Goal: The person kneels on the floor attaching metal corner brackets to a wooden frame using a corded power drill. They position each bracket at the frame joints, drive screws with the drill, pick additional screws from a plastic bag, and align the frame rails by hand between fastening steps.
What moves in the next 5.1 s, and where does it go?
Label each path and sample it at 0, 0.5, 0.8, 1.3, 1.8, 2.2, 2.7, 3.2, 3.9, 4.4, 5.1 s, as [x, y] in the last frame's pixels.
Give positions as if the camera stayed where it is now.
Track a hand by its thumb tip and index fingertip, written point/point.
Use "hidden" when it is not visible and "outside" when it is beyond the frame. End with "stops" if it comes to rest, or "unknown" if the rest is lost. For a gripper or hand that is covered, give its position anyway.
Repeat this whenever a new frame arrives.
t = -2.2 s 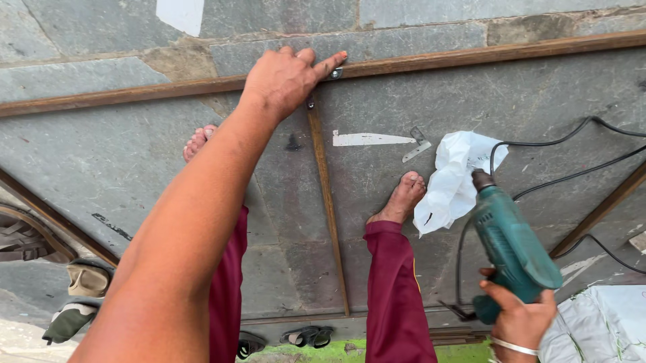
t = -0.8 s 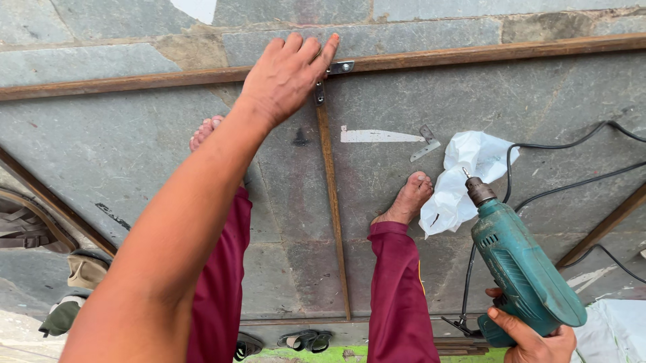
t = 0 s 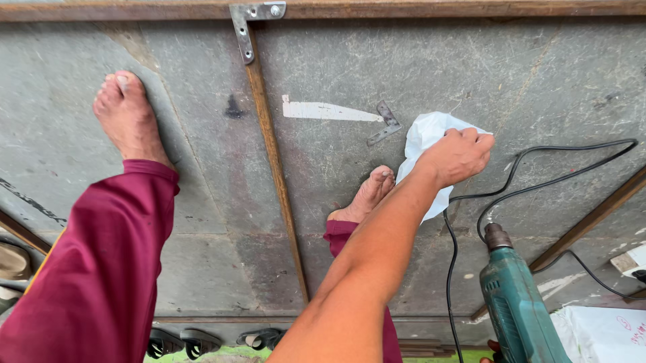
teal corded power drill: [517, 302] [492, 271] [435, 254] [434, 254] [407, 254] [409, 246] [403, 245] [361, 192] [361, 187] [359, 183] [349, 173]
small silver screw: hidden hidden [348, 146] [335, 144] [323, 144] [349, 142] [343, 139] [310, 91] [313, 92] [309, 85] [302, 75]
left hand: [471, 159]/[471, 155] [408, 140]/[416, 132] [349, 139]/[362, 138] [326, 136]/[339, 134] [313, 125]/[328, 117] [299, 79]/[292, 21] [302, 72]/[302, 20] [306, 73]/[316, 25] [313, 67]/[286, 43] [322, 76]/[312, 79] [319, 73]/[310, 76]
right hand: [468, 337]/[487, 306] [444, 306]/[463, 278] [437, 289]/[459, 264] [441, 289]/[454, 261] [438, 296]/[439, 259] [428, 293]/[440, 248] [398, 301]/[428, 244] [363, 248]/[398, 196] [360, 235]/[394, 187] [359, 231]/[392, 181] [349, 216]/[380, 169]

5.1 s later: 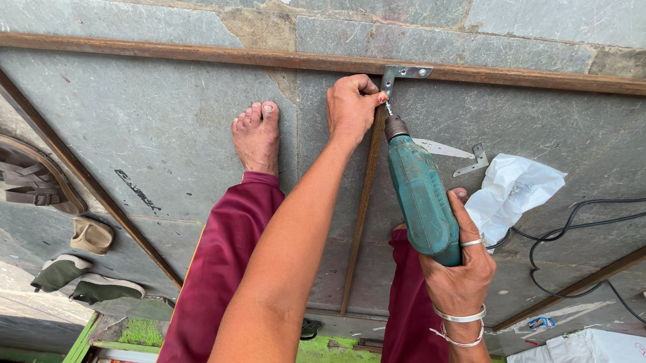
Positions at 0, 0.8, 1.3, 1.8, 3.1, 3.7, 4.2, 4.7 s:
teal corded power drill: [421, 196] [401, 194] [391, 196] [383, 195] [380, 196] [374, 189] [380, 215] [354, 293]
left hand: [385, 96]/[376, 98] [394, 89]/[379, 54] [382, 99]/[377, 57] [379, 104]/[376, 65] [376, 106]/[374, 68] [377, 101]/[376, 60] [368, 92]/[364, 47] [467, 169]/[482, 162]
right hand: [415, 235]/[454, 196] [415, 239]/[433, 187] [405, 247]/[424, 190] [378, 247]/[415, 192] [386, 249]/[413, 185] [389, 236]/[406, 172] [392, 272]/[415, 204] [369, 312]/[370, 264]

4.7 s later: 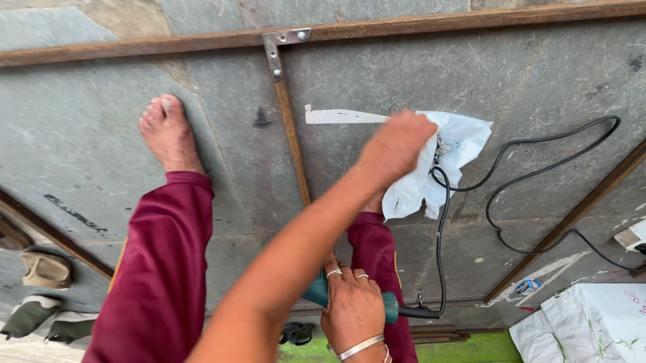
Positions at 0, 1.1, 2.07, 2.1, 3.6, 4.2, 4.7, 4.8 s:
teal corded power drill: [319, 287] [311, 218] [351, 227] [354, 225] [333, 185] [332, 172] [317, 171] [316, 172]
small silver screw: hidden [429, 123] [354, 109] [339, 106] [318, 92] [317, 83] [296, 73] [296, 72]
left hand: [412, 143]/[424, 133] [441, 135]/[452, 126] [362, 99]/[362, 95] [345, 96]/[346, 91] [310, 90]/[324, 95] [313, 84]/[329, 88] [331, 111]/[332, 138] [327, 112]/[327, 141]
right hand: [338, 304]/[331, 255] [336, 292]/[339, 263] [358, 271]/[376, 220] [359, 268]/[379, 216] [353, 229]/[359, 175] [340, 226]/[360, 158] [337, 236]/[338, 153] [336, 233]/[336, 150]

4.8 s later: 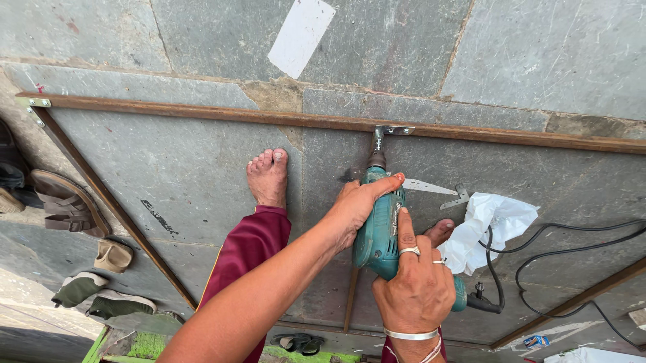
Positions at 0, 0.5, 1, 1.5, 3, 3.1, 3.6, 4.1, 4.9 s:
teal corded power drill: [382, 224] [382, 224] [386, 220] [390, 201] [418, 246] [411, 249] [404, 221] [400, 215] [390, 210]
small silver screw: hidden hidden hidden hidden [376, 147] [377, 147] [388, 123] [387, 126] [390, 130]
left hand: [398, 174]/[389, 193] [400, 176]/[394, 197] [403, 170]/[397, 190] [366, 142]/[377, 167] [382, 137]/[393, 138] [386, 137]/[397, 140] [383, 122]/[392, 124] [383, 131]/[392, 145] [409, 172]/[402, 179]
right hand: [391, 279]/[405, 211] [395, 279]/[406, 210] [400, 270]/[409, 203] [411, 247]/[411, 183] [405, 288]/[442, 247] [409, 283]/[441, 248] [409, 255]/[433, 218] [408, 255]/[430, 209] [407, 259]/[416, 195]

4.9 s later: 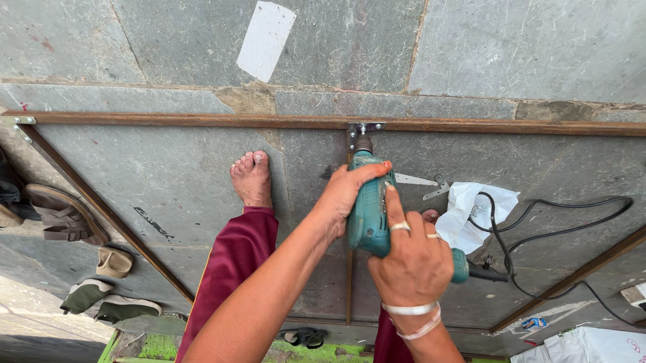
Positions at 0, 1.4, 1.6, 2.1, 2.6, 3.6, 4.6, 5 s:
teal corded power drill: [370, 205] outside outside [331, 295] [297, 276] outside outside outside
white plastic bag of screws: [473, 214] [473, 214] [473, 214] [468, 220] [429, 237] [397, 313] stops
left hand: [388, 167]/[383, 173] [346, 274]/[352, 264] [320, 254]/[347, 260] [247, 209]/[275, 204] [278, 226]/[297, 202] [326, 338]/[325, 311] [359, 360]/[357, 339] [353, 339]/[361, 315]
right hand: [390, 251]/[393, 189] [523, 302]/[550, 292] [504, 305]/[515, 302] [417, 158]/[450, 169] [392, 217]/[413, 200] [367, 354]/[374, 328] outside/[401, 358] [358, 326]/[364, 314]

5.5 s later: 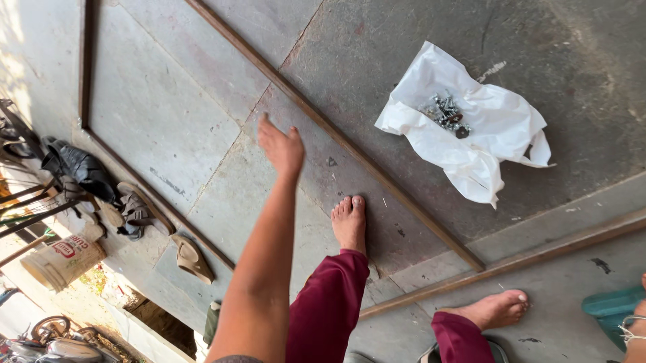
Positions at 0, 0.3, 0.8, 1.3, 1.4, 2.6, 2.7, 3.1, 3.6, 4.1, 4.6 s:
teal corded power drill: [618, 313] outside stops
metal L-shaped bracket: outside outside outside [384, 64] [422, 100] [512, 105] stops
wooden crossbar: [318, 119] [318, 119] [318, 119] [318, 119] [318, 119] [318, 119] [318, 119] [362, 85] [361, 87] [384, 129] [376, 127]
long wooden rail: [490, 271] [490, 271] [490, 271] [490, 271] [490, 271] [490, 271] [490, 271] [504, 285] [502, 284] [507, 290] [507, 290]
left hand: [299, 127]/[266, 112] [281, 92]/[244, 118] [319, 103]/[277, 131] [317, 102]/[273, 130] [313, 97]/[268, 125] [459, 209]/[437, 204] [466, 214]/[445, 218] [473, 220]/[464, 214] [478, 228]/[461, 221] [475, 251]/[493, 241] [487, 268]/[491, 255]

